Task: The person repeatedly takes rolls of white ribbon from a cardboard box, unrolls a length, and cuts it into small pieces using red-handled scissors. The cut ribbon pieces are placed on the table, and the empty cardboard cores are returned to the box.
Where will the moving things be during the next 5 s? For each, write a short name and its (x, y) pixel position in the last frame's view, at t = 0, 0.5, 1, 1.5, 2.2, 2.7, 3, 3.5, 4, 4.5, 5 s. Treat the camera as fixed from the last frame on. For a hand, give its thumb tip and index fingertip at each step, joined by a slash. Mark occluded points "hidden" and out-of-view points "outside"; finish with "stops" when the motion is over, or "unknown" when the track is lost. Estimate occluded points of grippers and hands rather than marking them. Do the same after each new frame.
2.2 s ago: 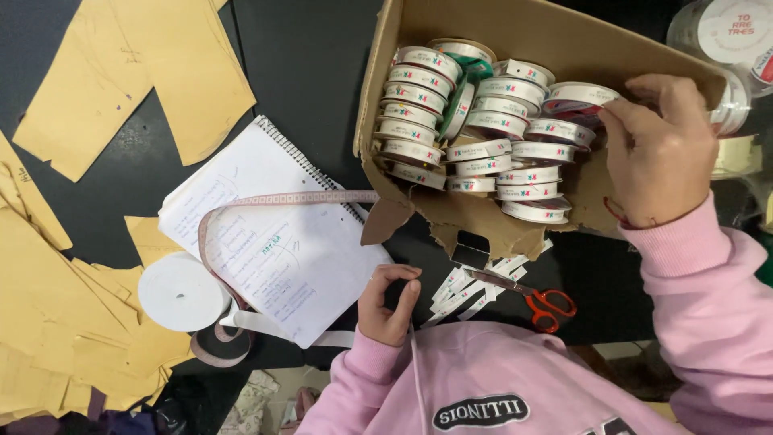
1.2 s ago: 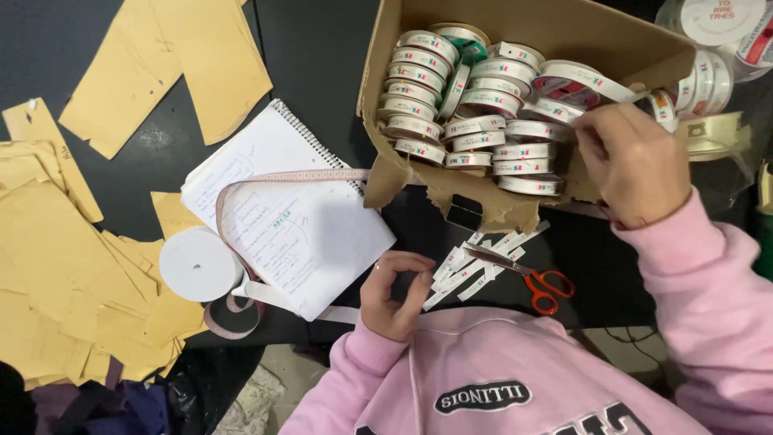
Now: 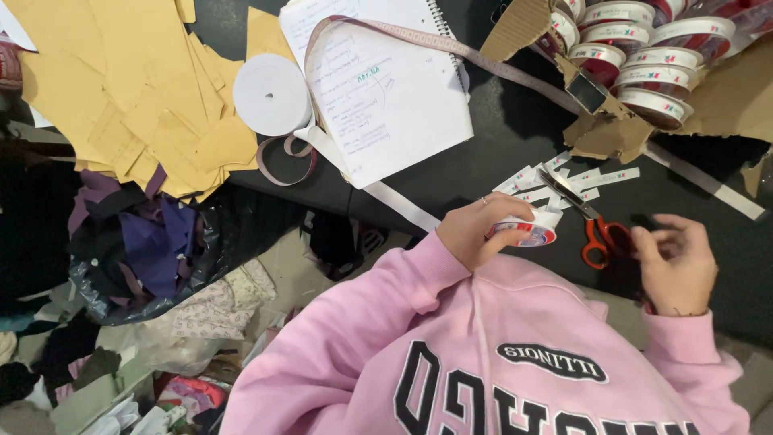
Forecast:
red-handled scissors: (588, 217) (588, 217) (588, 217) (587, 217) (537, 254) (522, 237) (526, 238) (589, 228) (610, 224) stops
white ribbon roll: (527, 230) (516, 221) (492, 224) (475, 220) hidden hidden hidden (512, 253) (530, 249) (527, 260) (519, 265)
left hand: (526, 238)/(527, 216) (507, 231)/(512, 218) (503, 231)/(500, 214) (481, 225)/(482, 210) (482, 227)/(484, 212) (478, 233)/(475, 224) (477, 230)/(473, 223) (530, 253)/(527, 228) (555, 250)/(559, 234) (552, 259)/(558, 243) (545, 263)/(553, 247)
right hand: (635, 233)/(653, 221) (567, 212)/(565, 196) (551, 219)/(550, 212) (595, 260)/(612, 227) (557, 279)/(527, 291) (519, 273)/(511, 273) (517, 282)/(519, 275) (586, 267)/(583, 236) (647, 246)/(654, 243) (608, 248)/(583, 232) (571, 245)/(569, 232)

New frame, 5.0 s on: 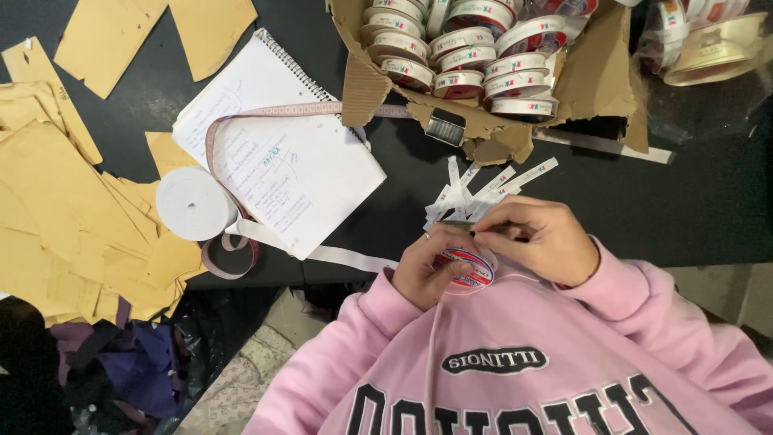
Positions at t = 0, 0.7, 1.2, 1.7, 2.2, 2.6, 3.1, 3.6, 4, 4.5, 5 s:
white ribbon roll: (465, 266) (468, 266) (464, 234) (586, 55) (572, 69) stops
white ribbon roll: (463, 40) (463, 40) (463, 40) (463, 40) (463, 40) (463, 40) (463, 40) (455, 214) (467, 261) (470, 273) (450, 253)
left hand: (470, 267)/(470, 251) (470, 265)/(472, 254) (472, 251)/(456, 210) (434, 221)/(414, 188) (426, 207)/(417, 186) (425, 205)/(420, 187) (422, 209)/(423, 197) (445, 230)/(437, 203) (464, 267)/(453, 243) (468, 281)/(468, 256) (447, 263)/(454, 255)
right hand: (487, 242)/(481, 231) (495, 251)/(488, 241) (493, 255)/(490, 197) (602, 52)/outside (565, 34)/(572, 17) (493, 59)/(495, 44) (501, 45)/(502, 28) (506, 218)/(503, 171) (511, 254)/(505, 245) (577, 202)/(572, 201) (496, 242)/(483, 235)

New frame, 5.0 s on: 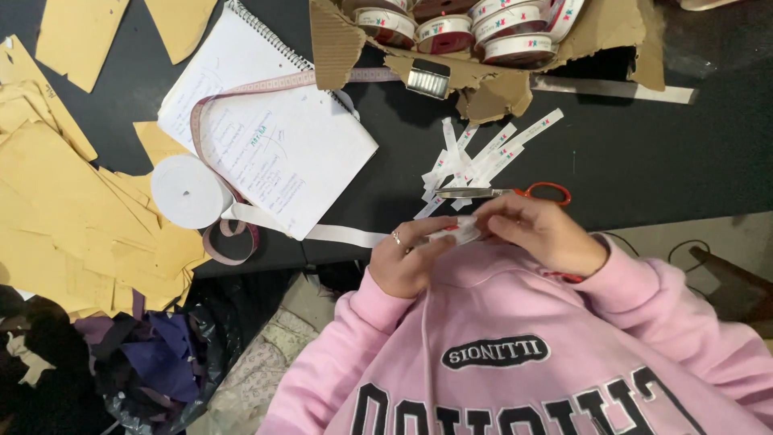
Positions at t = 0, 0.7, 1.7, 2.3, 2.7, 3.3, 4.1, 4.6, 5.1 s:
red-handled scissors: (512, 195) (512, 195) (538, 246) (482, 221) (483, 222) (512, 205) (460, 222) stops
white ribbon roll: (449, 232) hidden hidden hidden hidden (443, 250) (464, 252) stops
left hand: (443, 244)/(449, 237) (424, 233)/(435, 219) (424, 229)/(425, 212) (427, 235)/(430, 221) (428, 234)/(429, 221) (431, 254)/(438, 238) (453, 253)/(467, 240) stops
right hand: (497, 218)/(483, 210) (490, 190)/(489, 189) (556, 279)/(545, 270) (498, 253)/(496, 249) (496, 260)/(508, 247) (547, 221)/(541, 201) (530, 186)/(526, 165) (487, 227)/(482, 220) (481, 235)/(478, 229)

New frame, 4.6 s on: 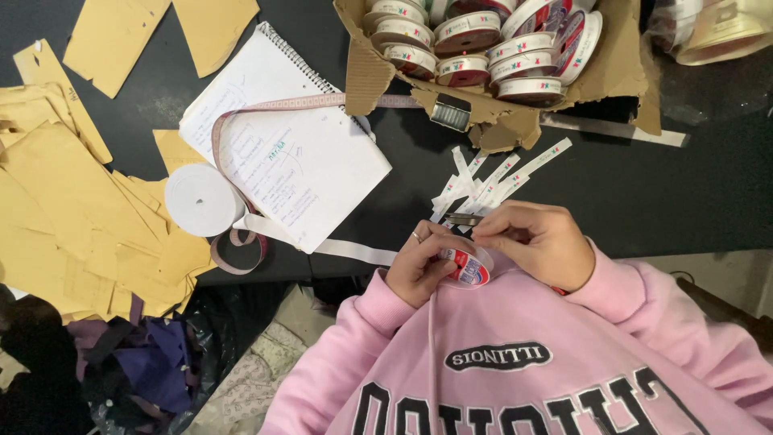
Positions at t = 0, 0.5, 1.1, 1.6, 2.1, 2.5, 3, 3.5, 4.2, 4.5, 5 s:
red-handled scissors: (476, 221) (476, 221) (476, 221) (476, 221) (476, 221) (476, 221) (476, 221) (476, 221) (506, 237) (521, 263) (491, 250)
white ribbon roll: (467, 266) (464, 267) (463, 266) (520, 114) (533, 36) (521, 44) stops
white ribbon roll: (534, 17) (534, 17) (534, 17) (534, 17) (534, 17) (526, 12) (556, 35) (598, 181) (565, 182) stops
left hand: (454, 265)/(467, 251) (452, 267)/(464, 252) (454, 265)/(464, 253) (450, 225)/(411, 170) (427, 218)/(411, 183) (431, 223)/(421, 195) (456, 188)/(449, 151) (484, 236)/(490, 198) (442, 219)/(446, 212) (447, 216)/(450, 217) (458, 219)/(461, 220)
right hand: (488, 240)/(484, 233) (482, 248)/(479, 242) (480, 250)/(479, 245) (550, 124)/(561, 97) (564, 41)/(561, 18) (545, 6)/outside (595, 45)/(611, 4) (657, 174)/(653, 150) (545, 254)/(533, 226) (559, 293)/(536, 269) (496, 281)/(497, 270)

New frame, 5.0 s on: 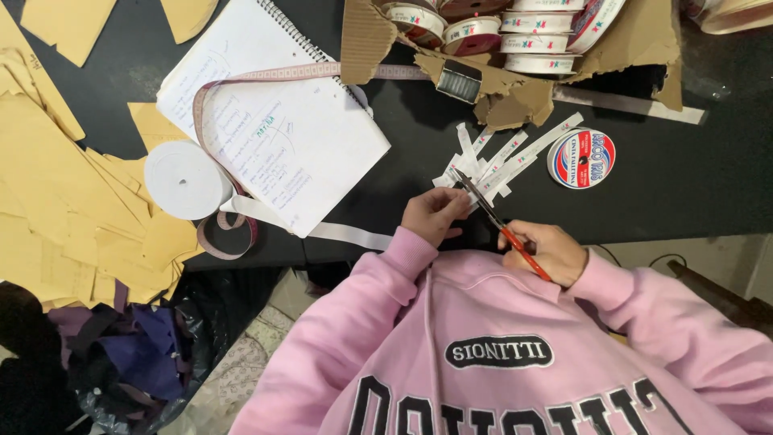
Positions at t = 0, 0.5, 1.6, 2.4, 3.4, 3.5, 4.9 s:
red-handled scissors: (502, 230) (502, 226) (548, 199) stops
white ribbon roll: (581, 158) (581, 158) (594, 153) outside hidden hidden outside
left hand: (466, 197)/(468, 199) (468, 197)/(471, 199) (519, 179)/(526, 172) (499, 174)/(510, 160) (460, 167)/(465, 157) (461, 168)/(468, 156) (507, 263)/(522, 241)
right hand: (503, 262)/(504, 251) (499, 261)/(506, 248) (597, 158)/(639, 112) outside outside outside (595, 205)/(598, 195)

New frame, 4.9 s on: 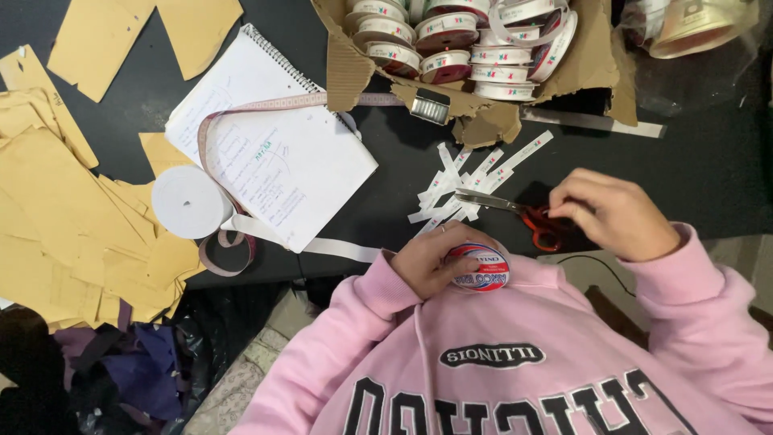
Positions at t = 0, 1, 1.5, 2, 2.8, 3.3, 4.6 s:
red-handled scissors: (522, 211) (522, 211) (511, 204) (533, 252) (475, 227) (475, 227) (500, 212)
white ribbon roll: (478, 268) (421, 223) (416, 220) (412, 218) (410, 225) (411, 224) (426, 239)
left hand: (478, 266)/(491, 246) (420, 230)/(439, 212) (404, 223)/(410, 207) (410, 224)/(410, 212) (414, 230)/(414, 218) (415, 230)/(415, 218) (410, 242)/(428, 223)
right hand: (558, 212)/(560, 204) (468, 206)/(466, 190) (532, 237)/(526, 203) (538, 282)/(535, 270) (477, 251)/(479, 248) (475, 252)/(480, 247) (557, 182)/(558, 182)

